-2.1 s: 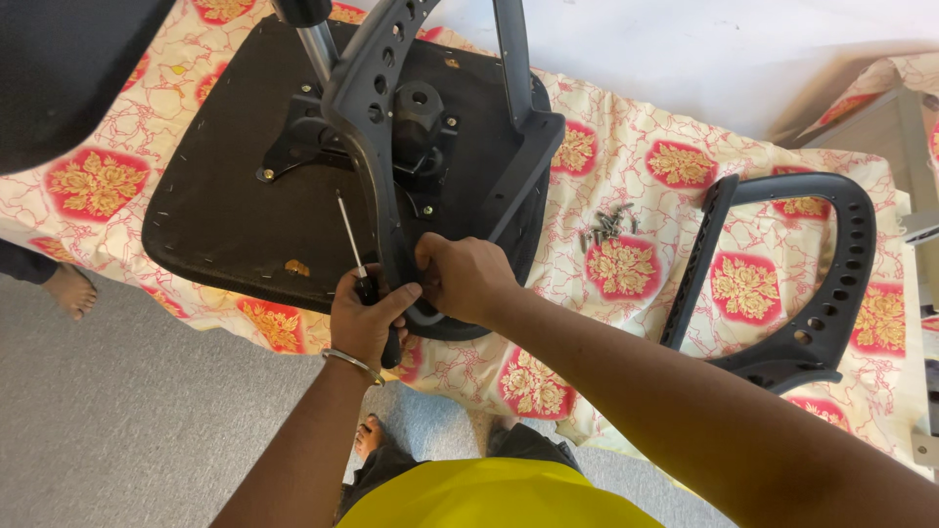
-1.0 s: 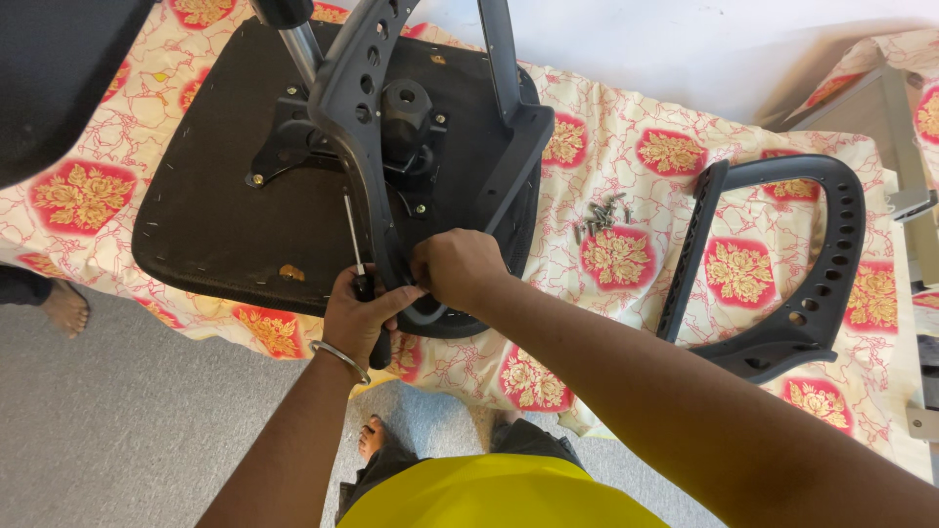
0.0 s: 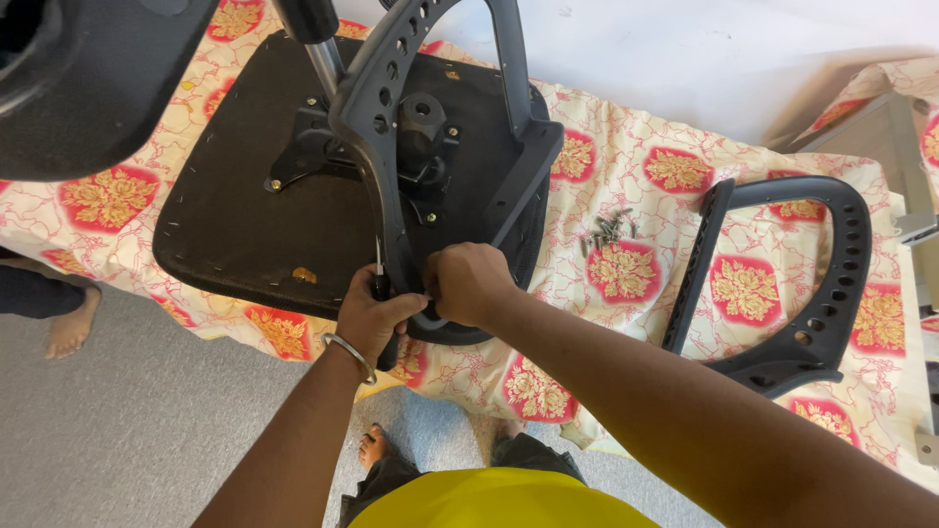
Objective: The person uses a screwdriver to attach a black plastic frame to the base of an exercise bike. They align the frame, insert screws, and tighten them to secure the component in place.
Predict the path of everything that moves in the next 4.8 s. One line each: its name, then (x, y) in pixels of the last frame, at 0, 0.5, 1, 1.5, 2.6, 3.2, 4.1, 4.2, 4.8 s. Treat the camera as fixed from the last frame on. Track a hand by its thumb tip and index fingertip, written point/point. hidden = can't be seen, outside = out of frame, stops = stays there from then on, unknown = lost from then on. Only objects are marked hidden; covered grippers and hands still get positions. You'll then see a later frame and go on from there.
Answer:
black-handled screwdriver: (380, 280) (378, 283) (353, 287) (475, 284) (479, 350) (477, 346) (485, 336) stops
left hand: (421, 299)/(396, 274) (422, 299)/(395, 276) (392, 281)/(373, 286) (444, 262)/(398, 248) (386, 254)/(415, 280) (387, 255)/(415, 277) (385, 253)/(405, 270) stops
right hand: (439, 298)/(434, 290) (439, 293)/(430, 285) (451, 263)/(448, 251) (496, 341)/(480, 276) (499, 403)/(493, 340) (498, 400)/(485, 337) (514, 370)/(507, 339) (514, 364)/(508, 339) (509, 383)/(517, 349)

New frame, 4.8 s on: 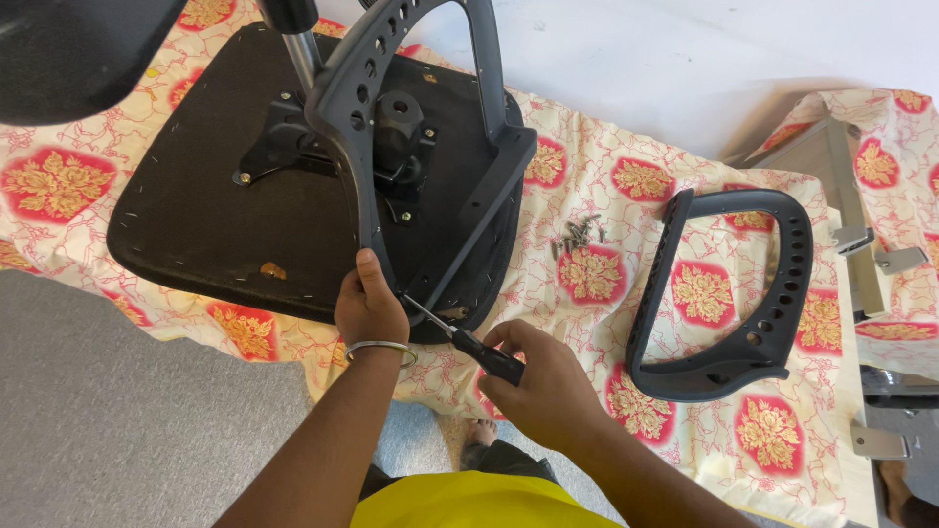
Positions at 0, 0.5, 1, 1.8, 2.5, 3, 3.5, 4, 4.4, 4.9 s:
black-handled screwdriver: (459, 337) (462, 328) (455, 322) (451, 329) (452, 328) (454, 315) (465, 312) (460, 323) stops
right hand: (485, 378)/(493, 346) (490, 361)/(486, 330) (478, 354)/(479, 324) (475, 364)/(467, 330) (479, 370)/(460, 326) (489, 350)/(466, 323) (498, 332)/(483, 309) (480, 338)/(465, 318) (496, 358)/(471, 326) (488, 341)/(469, 320)

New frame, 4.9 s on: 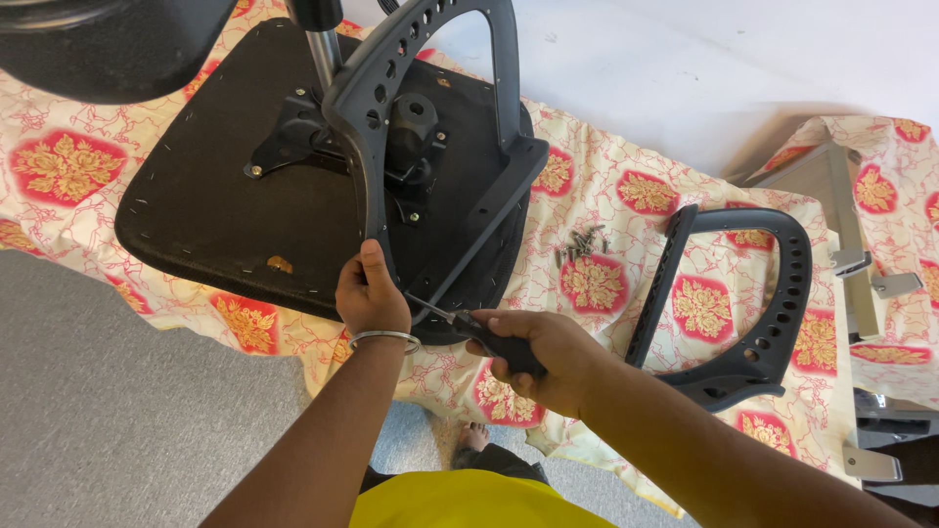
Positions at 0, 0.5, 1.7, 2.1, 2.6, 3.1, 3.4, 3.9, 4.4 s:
right hand: (492, 340)/(472, 319) (481, 359)/(462, 328) (487, 369)/(464, 323) (481, 330)/(464, 317) (479, 365)/(459, 322) (486, 363)/(463, 314) (506, 382)/(462, 322) (477, 355)/(465, 326) (474, 350)/(464, 315)

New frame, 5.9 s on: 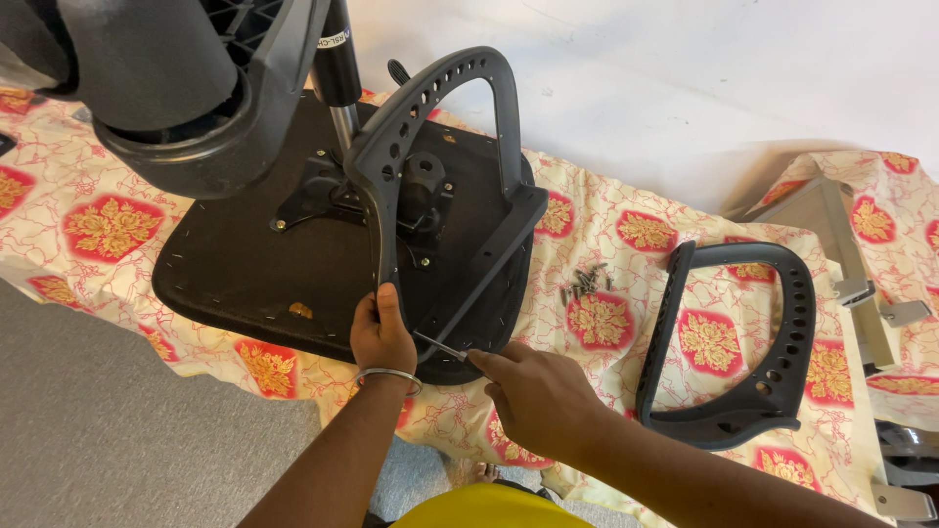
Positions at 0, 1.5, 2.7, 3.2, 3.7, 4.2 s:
left hand: (387, 286)/(395, 298) (402, 321)/(384, 303) (405, 330)/(391, 317) (407, 331)/(389, 317) (407, 335)/(392, 323) (412, 339)/(392, 317)
right hand: (491, 391)/(472, 352) (492, 450)/(445, 385) (500, 419)/(456, 357) (485, 394)/(465, 354) (504, 406)/(467, 356) (495, 358)/(481, 350)

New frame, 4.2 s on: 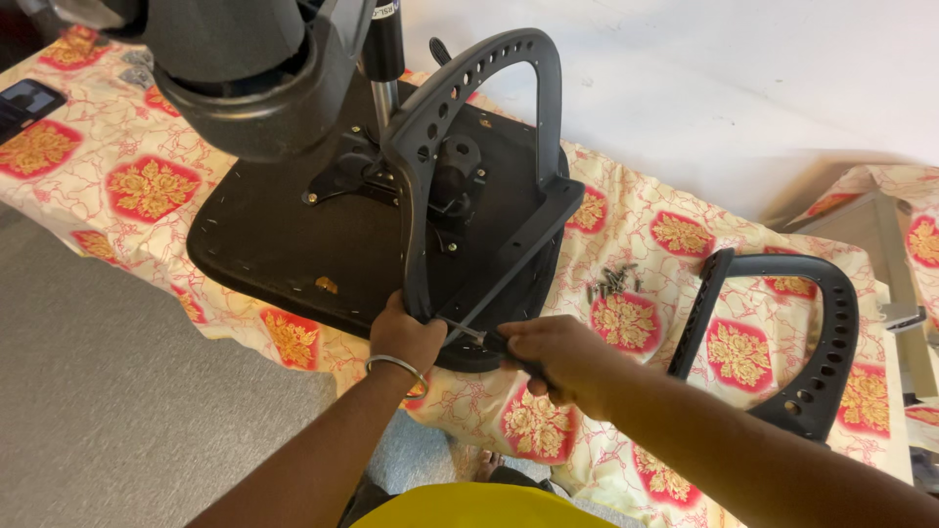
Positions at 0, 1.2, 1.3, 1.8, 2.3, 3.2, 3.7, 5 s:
left hand: (435, 320)/(415, 297) (452, 348)/(425, 303) (452, 350)/(427, 304) (456, 354)/(432, 302) (455, 348)/(432, 302) stops
right hand: (518, 344)/(503, 336) (530, 377)/(516, 346) (544, 386)/(511, 340) (515, 369)/(501, 336) (519, 348)/(499, 345) (546, 393)/(496, 345) (525, 357)/(514, 333) (527, 381)/(501, 351)

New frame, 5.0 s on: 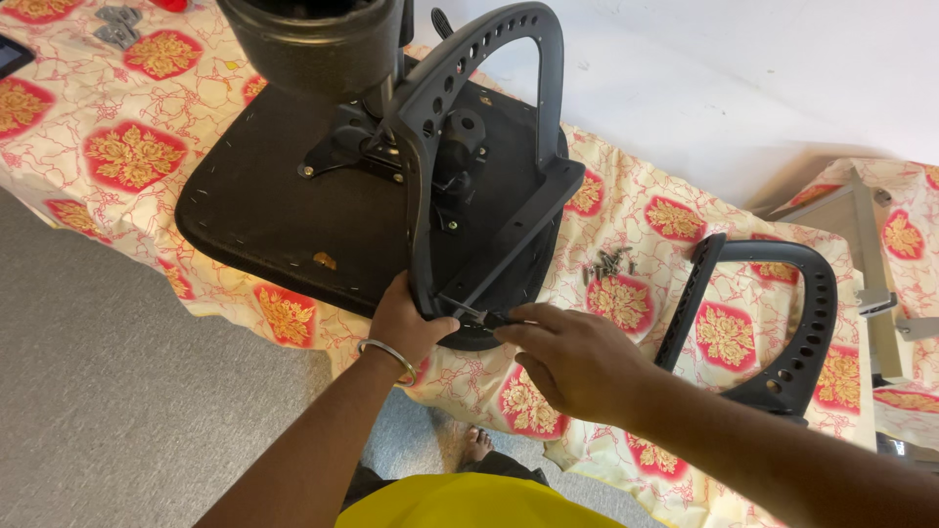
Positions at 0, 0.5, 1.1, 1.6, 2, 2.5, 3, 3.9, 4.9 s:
right hand: (528, 362)/(503, 332) (526, 371)/(486, 321) (536, 369)/(507, 330) (517, 367)/(493, 326) (532, 339)/(519, 309) (518, 374)/(489, 321) (517, 358)/(495, 312) (533, 326)/(515, 310) (521, 318)/(505, 300)

